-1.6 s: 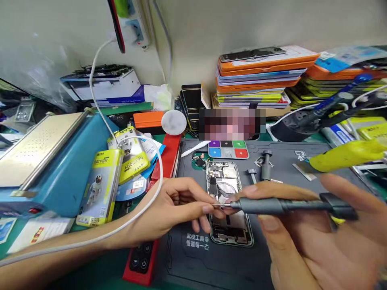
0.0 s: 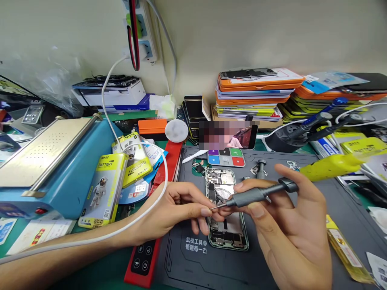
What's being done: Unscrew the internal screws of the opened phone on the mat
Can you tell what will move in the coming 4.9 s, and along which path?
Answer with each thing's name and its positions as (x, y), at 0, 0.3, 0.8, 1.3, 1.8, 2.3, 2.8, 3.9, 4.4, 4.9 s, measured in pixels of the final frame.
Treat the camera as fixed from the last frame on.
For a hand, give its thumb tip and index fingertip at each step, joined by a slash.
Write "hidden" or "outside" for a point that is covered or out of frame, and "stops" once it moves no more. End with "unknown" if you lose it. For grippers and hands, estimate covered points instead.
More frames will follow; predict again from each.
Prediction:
dark grey precision screwdriver: (257, 195) (255, 194) (248, 193) (261, 167) (244, 171) (236, 175) (239, 176) (250, 189) stops
left hand: (214, 208)/(215, 211) (214, 210)/(215, 214) (217, 213)/(215, 218) (215, 207)/(216, 222) (208, 196)/(203, 218) (212, 207)/(193, 229) (209, 202)/(187, 221) (215, 214)/(218, 219) (214, 212)/(218, 216) (213, 206)/(218, 212)
right hand: (259, 203)/(259, 159) (257, 202)/(254, 160) (255, 197)/(243, 163) (256, 180)/(276, 140) (241, 184)/(248, 152) (248, 186)/(238, 157) (243, 186)/(241, 158) (250, 197)/(242, 156) (252, 192)/(242, 156) (259, 201)/(247, 157)

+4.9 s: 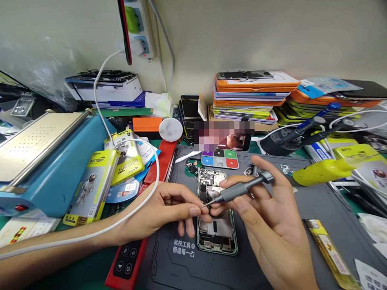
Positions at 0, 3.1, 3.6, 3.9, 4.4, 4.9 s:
dark grey precision screwdriver: (239, 189) (213, 230) (223, 222) (230, 218) (242, 209) (246, 202)
left hand: (202, 208)/(207, 214) (194, 210)/(193, 225) (202, 220)/(200, 226) (203, 212)/(210, 220) (203, 218)/(212, 223) (203, 215)/(212, 223)
right hand: (248, 204)/(240, 158) (227, 241)/(220, 193) unknown

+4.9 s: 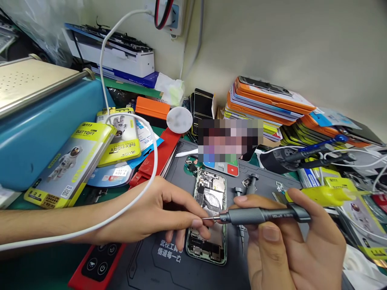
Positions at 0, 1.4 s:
dark grey precision screwdriver: (257, 216) (238, 199)
left hand: (209, 222)/(212, 231) (208, 214)/(215, 224)
right hand: (275, 226)/(273, 178) (271, 200)/(237, 179)

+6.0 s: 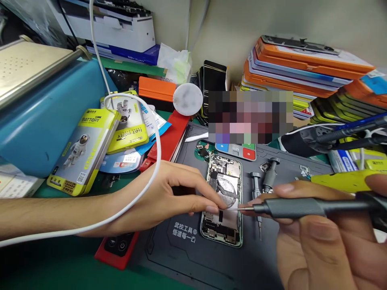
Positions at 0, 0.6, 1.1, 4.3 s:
dark grey precision screwdriver: (305, 208) (283, 199) (272, 191) (215, 253)
left hand: (220, 208)/(225, 208) (222, 208)/(226, 207) (225, 209)/(229, 208) (213, 196)/(204, 208)
right hand: (311, 202)/(315, 155) (289, 204)/(297, 158) (313, 199)/(279, 159) (220, 272)/(208, 258)

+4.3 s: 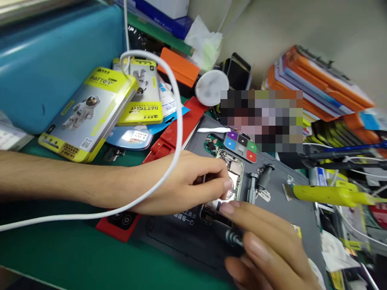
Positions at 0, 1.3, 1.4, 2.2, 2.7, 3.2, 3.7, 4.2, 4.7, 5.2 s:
dark grey precision screwdriver: (233, 238) hidden hidden hidden (344, 248) outside outside outside outside (333, 245)
left hand: (232, 189)/(218, 198) (203, 259)/(240, 247) outside unknown
right hand: (224, 253)/(249, 243) (302, 233)/(276, 197) (306, 237)/(277, 195) (315, 247)/(306, 210) (308, 241)/(307, 209) (368, 288)/outside outside outside/(381, 288) (302, 241)/(357, 219) (273, 226)/(289, 181)

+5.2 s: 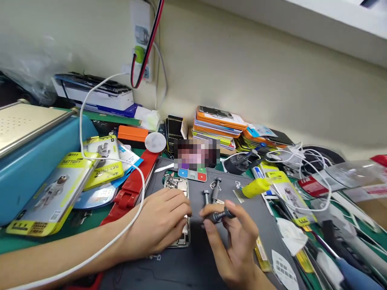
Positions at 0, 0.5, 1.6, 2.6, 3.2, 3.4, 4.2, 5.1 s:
dark grey precision screwdriver: (219, 216) (205, 208) hidden (197, 214) stops
grey precision screwdriver: (215, 191) (215, 191) (215, 191) (214, 195) (228, 192) (216, 197) (185, 229) (168, 238)
left hand: (185, 218)/(189, 219) (175, 173)/(168, 197) (181, 185)/(172, 208) (184, 185)/(177, 213) (182, 181)/(175, 209) (181, 178)/(174, 206) (179, 186)/(171, 206) (181, 187)/(173, 208)

